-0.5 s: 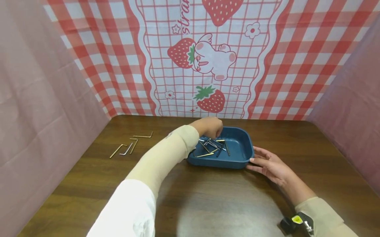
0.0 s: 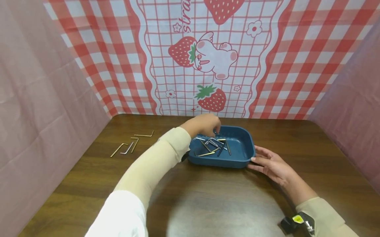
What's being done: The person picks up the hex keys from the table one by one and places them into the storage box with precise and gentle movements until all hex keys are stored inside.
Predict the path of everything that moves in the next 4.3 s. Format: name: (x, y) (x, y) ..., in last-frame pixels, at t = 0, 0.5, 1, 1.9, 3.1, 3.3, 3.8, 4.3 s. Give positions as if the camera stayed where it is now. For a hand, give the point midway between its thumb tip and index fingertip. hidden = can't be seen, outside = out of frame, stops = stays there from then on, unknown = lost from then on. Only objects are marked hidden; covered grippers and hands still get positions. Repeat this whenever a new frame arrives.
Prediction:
left hand: (219, 134) (215, 133) (200, 131) (168, 134) (129, 138) (127, 140) (127, 144) (127, 146)

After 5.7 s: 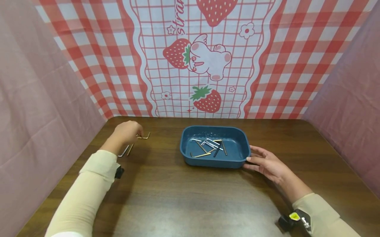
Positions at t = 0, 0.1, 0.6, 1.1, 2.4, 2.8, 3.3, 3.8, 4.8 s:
gold hex key: hidden (142, 135) (159, 134) (173, 132) (203, 144) (208, 141) stops
left hand: (142, 137) (146, 137) (161, 134) (176, 135) (204, 144) (210, 138) (212, 137) (211, 137) (210, 141)

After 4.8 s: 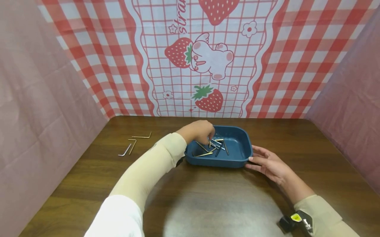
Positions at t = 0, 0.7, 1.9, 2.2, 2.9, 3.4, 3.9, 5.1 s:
gold hex key: (142, 137) (142, 137) (142, 137) (142, 137) (142, 137) (148, 136) (150, 135) (158, 130)
left hand: (212, 141) (211, 135) (175, 131) (168, 134) (152, 135) (149, 136) (150, 134) (158, 132)

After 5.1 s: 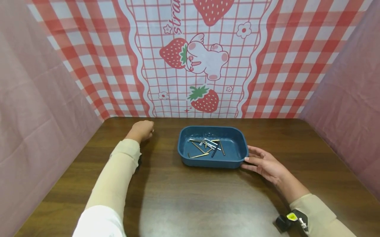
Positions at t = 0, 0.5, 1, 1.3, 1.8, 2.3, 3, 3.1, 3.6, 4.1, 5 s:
gold hex key: (153, 132) (158, 129) (165, 125) (171, 124) (182, 125) (193, 128) (213, 138) (215, 140) (215, 148) (212, 152) (212, 152)
left hand: (154, 133) (156, 130) (164, 127) (170, 126) (182, 125) (191, 127) (210, 136) (213, 137) (219, 140) (222, 140) (218, 135)

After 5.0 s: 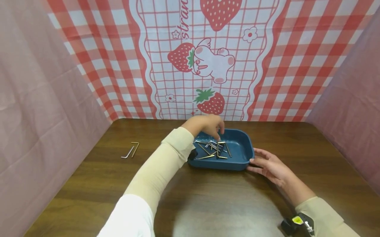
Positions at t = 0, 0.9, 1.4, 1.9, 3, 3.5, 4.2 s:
left hand: (224, 137) (208, 134) (192, 134) (173, 136) (135, 145) (130, 152) (134, 151)

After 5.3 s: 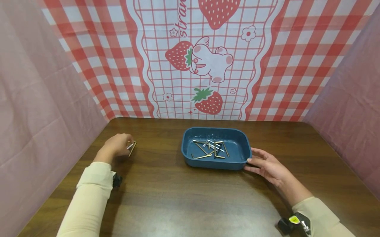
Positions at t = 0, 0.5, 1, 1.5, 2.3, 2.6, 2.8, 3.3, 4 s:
silver hex key: (131, 145) (144, 143) (161, 137) (175, 134) (201, 136) (210, 136) (215, 138) (213, 137) (209, 139)
left hand: (134, 147) (149, 144) (164, 138) (178, 135) (202, 137) (211, 137) (216, 139) (216, 139) (210, 141)

